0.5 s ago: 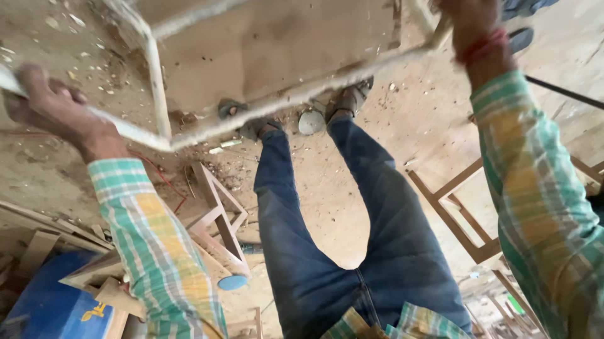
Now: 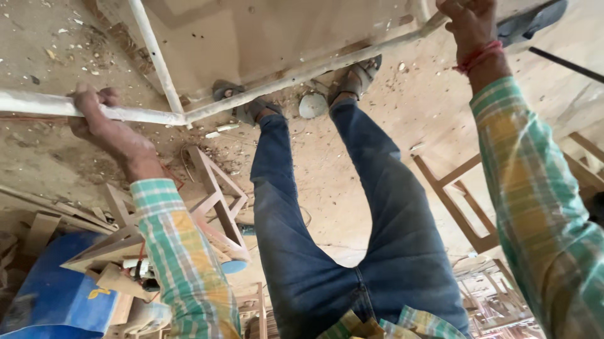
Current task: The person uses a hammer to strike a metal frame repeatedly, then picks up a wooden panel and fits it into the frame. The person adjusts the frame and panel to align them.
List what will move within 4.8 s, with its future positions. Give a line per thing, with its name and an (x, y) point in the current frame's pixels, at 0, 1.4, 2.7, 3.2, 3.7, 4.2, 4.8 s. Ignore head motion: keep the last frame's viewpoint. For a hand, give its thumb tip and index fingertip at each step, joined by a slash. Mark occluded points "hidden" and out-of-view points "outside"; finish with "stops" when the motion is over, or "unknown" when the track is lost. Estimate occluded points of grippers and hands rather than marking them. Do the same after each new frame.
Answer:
white tubular metal frame: (283, 57) (262, 93) (269, 74) (273, 75) (281, 70) stops
left hand: (78, 89)/(71, 86) (150, 153)/(153, 152) (163, 145)/(167, 146) (152, 151)/(153, 147) (158, 144)/(159, 142) stops
right hand: outside (435, 82)/(430, 70) (435, 62)/(428, 46) (420, 78)/(419, 63) (427, 80)/(423, 68) stops

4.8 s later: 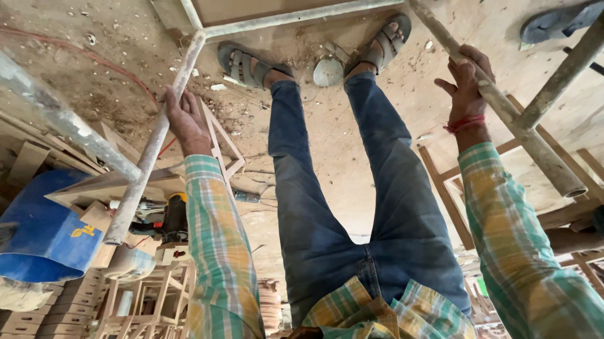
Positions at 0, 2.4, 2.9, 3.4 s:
white tubular metal frame: (304, 16) (225, 101) stops
left hand: (158, 78)/(159, 78) (221, 250)/(226, 236) (328, 331)/(312, 294) (322, 301)/(315, 275)

